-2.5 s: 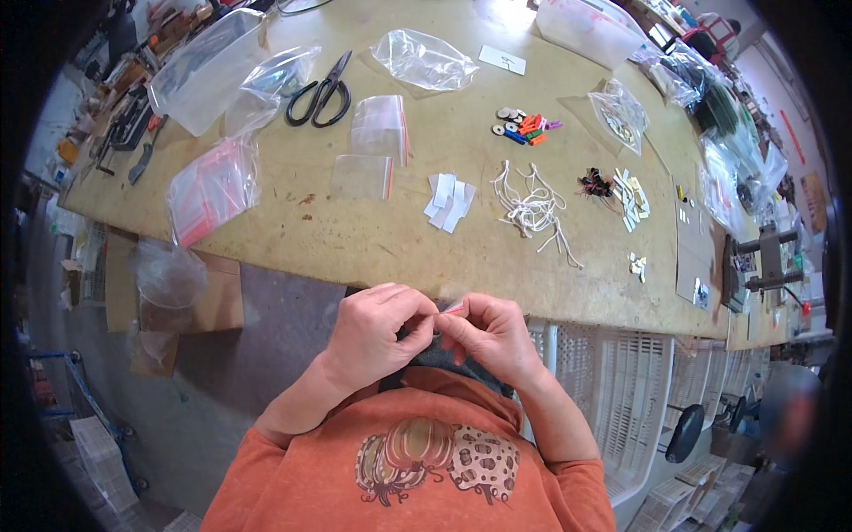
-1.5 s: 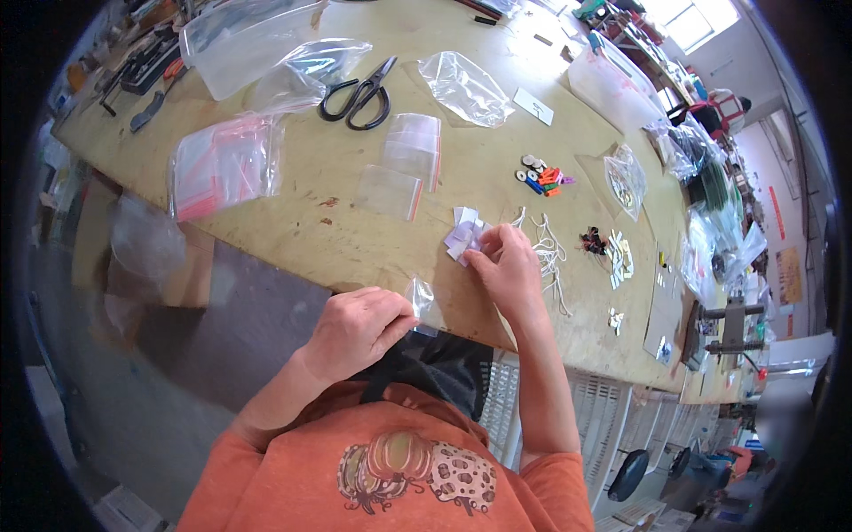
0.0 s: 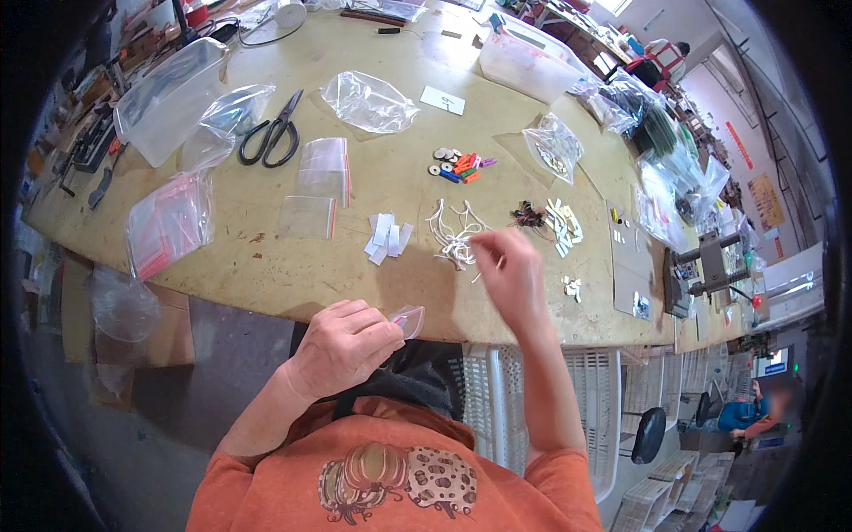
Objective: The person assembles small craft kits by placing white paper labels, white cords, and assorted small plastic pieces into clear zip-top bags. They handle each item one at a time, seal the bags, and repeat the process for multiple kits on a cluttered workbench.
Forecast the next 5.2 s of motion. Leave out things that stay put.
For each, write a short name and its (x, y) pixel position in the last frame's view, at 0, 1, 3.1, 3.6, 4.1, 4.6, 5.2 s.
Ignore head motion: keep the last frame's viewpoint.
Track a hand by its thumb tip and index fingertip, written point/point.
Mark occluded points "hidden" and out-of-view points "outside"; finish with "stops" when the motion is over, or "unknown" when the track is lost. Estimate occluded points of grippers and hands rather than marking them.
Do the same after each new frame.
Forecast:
small clear zip-top bag: (407, 322) (414, 325) (410, 275) (416, 268) (435, 299) (445, 318) (439, 337)
white cord: hidden (412, 305) (428, 260) (418, 265) (440, 296) (453, 314) hidden
blue plastic piece with white disc: (446, 174) (446, 174) (453, 169) (454, 248) (471, 283) (437, 317) hidden
left hand: (397, 343)/(389, 340) (406, 338)/(399, 333) (408, 287)/(397, 285) (408, 284)/(403, 279) (421, 313)/(417, 306) (418, 327)/(422, 323) (431, 333)/(427, 329)
right hand: (475, 251)/(475, 242) (422, 343)/(415, 327) (445, 176)/(449, 168) (444, 250)/(448, 242) (461, 296)/(457, 272) (455, 322)/(452, 299) (456, 337)/(440, 321)

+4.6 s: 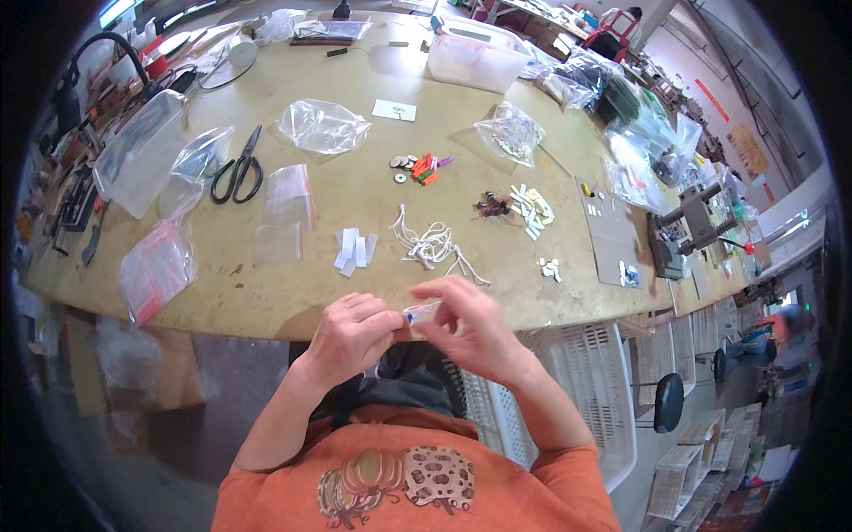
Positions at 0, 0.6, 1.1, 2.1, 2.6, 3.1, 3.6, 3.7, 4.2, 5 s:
small clear zip-top bag: (418, 318) (416, 337) (418, 336) (425, 316) (426, 316) (429, 321) (429, 337) (435, 336) (439, 331) (441, 332)
blue plastic piece with white disc: (410, 318) hidden hidden (418, 326) hidden hidden hidden hidden (446, 329) (438, 335)
small black component with wires: hidden hidden hidden (498, 253) (468, 302) (431, 313) hidden hidden hidden hidden
left hand: (396, 330)/(397, 326) (407, 334)/(402, 331) (411, 346)/(408, 342) (411, 320)/(409, 317) (416, 328)/(412, 323) (421, 332)/(418, 329) (423, 340)/(422, 334) (428, 341)/(427, 335) (427, 333)/(422, 330) (429, 333)/(425, 330)
right hand: (427, 320)/(420, 298) (434, 335)/(415, 321) (442, 338)/(418, 329) (503, 251)/(499, 244) (471, 306)/(467, 293) (436, 321)/(440, 309) (432, 352)/(427, 338) (438, 352)/(433, 339) (537, 238)/(543, 236) (521, 246)/(528, 243)

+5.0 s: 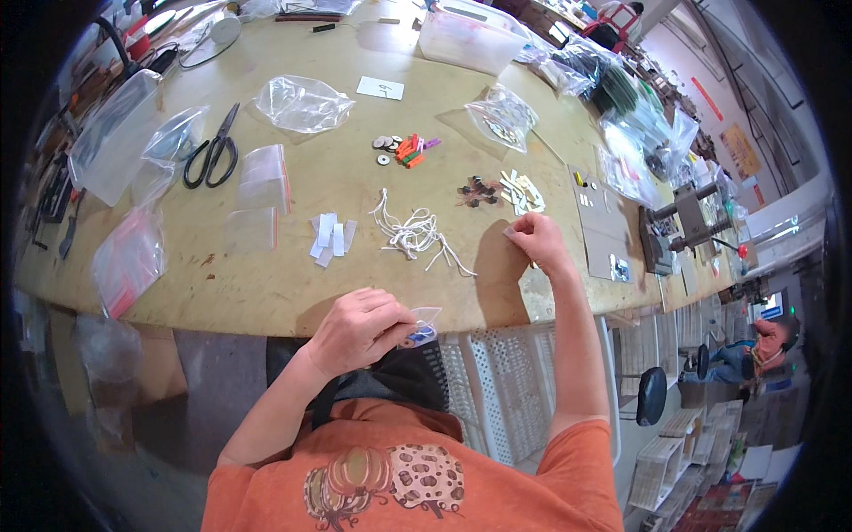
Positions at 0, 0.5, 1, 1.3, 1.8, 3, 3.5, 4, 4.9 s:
small clear zip-top bag: (421, 327) (417, 326) (414, 331) (410, 335) (411, 319) (413, 326) (416, 326) (417, 330) (396, 344)
cream strip: (510, 231) (422, 307) (423, 317) hidden hidden hidden hidden hidden hidden
small white piece: hidden hidden hidden hidden hidden (546, 268) (542, 272) (420, 318) hidden
right hand: (506, 233)/(514, 231) (438, 307)/(436, 299) (430, 318)/(424, 312) (430, 315)/(422, 311) (455, 295)/(451, 286) (551, 268)/(551, 269) (541, 270)/(543, 266) (428, 323)/(430, 315) (415, 344)/(407, 329)

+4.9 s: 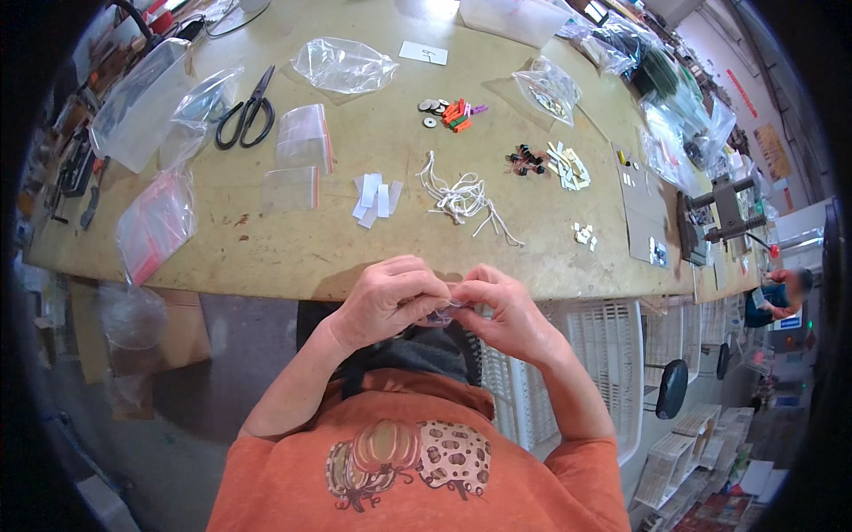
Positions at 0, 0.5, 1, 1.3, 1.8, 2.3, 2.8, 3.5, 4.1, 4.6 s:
small clear zip-top bag: (439, 311) (452, 298) (451, 294) (454, 298) (446, 291) (474, 316) (633, 250) (649, 256) (641, 256) (641, 256)
small clear zip-top bag: (290, 189) (290, 189) (290, 189) (290, 189) (290, 189) (290, 189) (290, 189) (291, 193) (368, 286) (373, 292)
blue plastic piece with white disc: hidden (449, 313) (448, 297) (446, 287) (444, 268) (445, 302) hidden hidden hidden hidden
cream strip: hidden (453, 298) (452, 288) (451, 282) (450, 270) (444, 314) hidden hidden hidden hidden
left hand: (442, 303)/(438, 297) (432, 283)/(439, 267) (438, 282)/(441, 269) (434, 279)/(432, 283) (422, 273)/(443, 295) (429, 314)/(435, 301) (398, 286)/(402, 282) (289, 198)/(276, 196) (358, 289)/(348, 296) (355, 282)/(348, 279)
right hand: (458, 312)/(451, 296) (465, 283)/(466, 270) (468, 275)/(464, 274) (466, 280)/(464, 278) (477, 321)/(478, 313) (459, 319)/(463, 303) (633, 256)/(642, 254) (644, 266)/(649, 256) (393, 283)/(387, 283) (399, 295)/(392, 301)

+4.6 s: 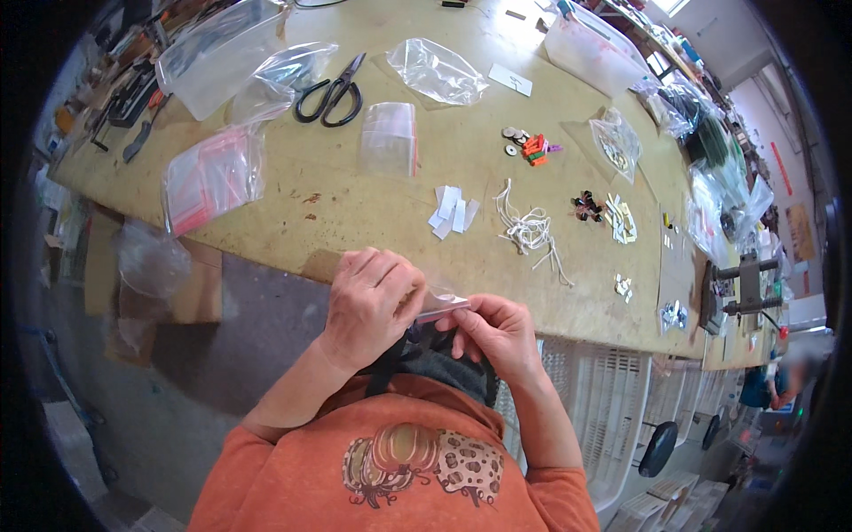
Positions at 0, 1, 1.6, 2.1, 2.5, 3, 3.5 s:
small clear zip-top bag: (437, 301) (442, 287) (395, 229) (395, 231) (432, 255) (451, 283) (456, 303)
white paper label: hidden hidden (459, 215) (470, 218) (481, 229) (453, 277) (454, 297)
white paper label: hidden (469, 214) (463, 215) (460, 216) (452, 242) stops
left hand: (417, 287)/(415, 283) (432, 315)/(437, 313) (400, 253)/(396, 253) (406, 253)/(399, 253) (429, 280)/(424, 277) (438, 306)/(433, 303) (442, 329)/(442, 326)
right hand: (457, 309)/(446, 313) (455, 310)/(460, 325) (469, 214)/(483, 208) (471, 214)/(479, 212) (492, 226)/(496, 220) (466, 291)/(466, 280) (479, 320)/(472, 305)

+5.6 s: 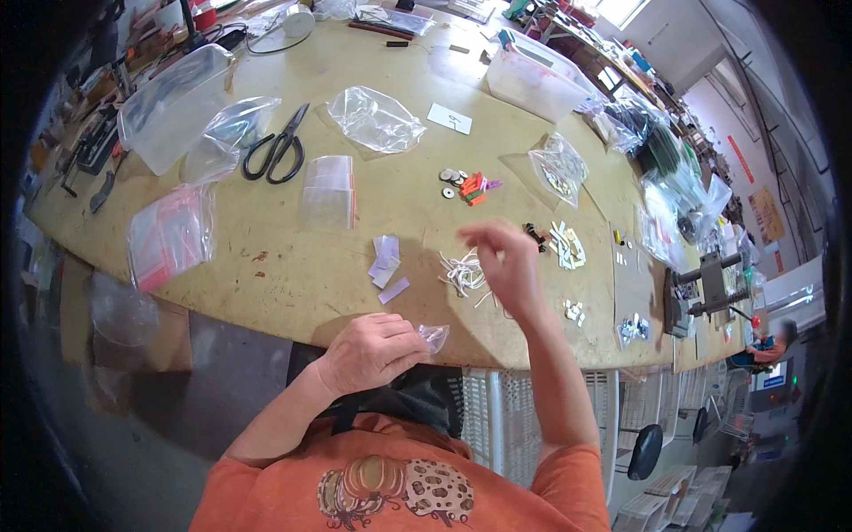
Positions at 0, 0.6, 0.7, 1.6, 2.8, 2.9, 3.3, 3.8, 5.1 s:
purple plastic piece with white disc: (493, 185) (493, 185) (494, 186) (432, 335) (429, 340) (427, 342) (431, 345) (431, 346) hidden
small black component with wires: hidden hidden hidden hidden hidden hidden hidden (525, 245) (432, 348)
left hand: (420, 355)/(414, 350) (423, 354)/(418, 347) (423, 353)/(419, 347) (424, 352)/(419, 347) (406, 323)/(408, 329) (407, 329)/(407, 335) (411, 333)/(409, 334) (414, 340)/(412, 338) (429, 368)/(429, 364)
right hand: (473, 247)/(459, 237) (489, 187)/(490, 181) (498, 188)/(499, 181) (441, 340)/(441, 323) (436, 354)/(429, 343) (434, 352)/(428, 345) (477, 320)/(472, 313) (525, 249)/(531, 246) (450, 361)/(444, 349)

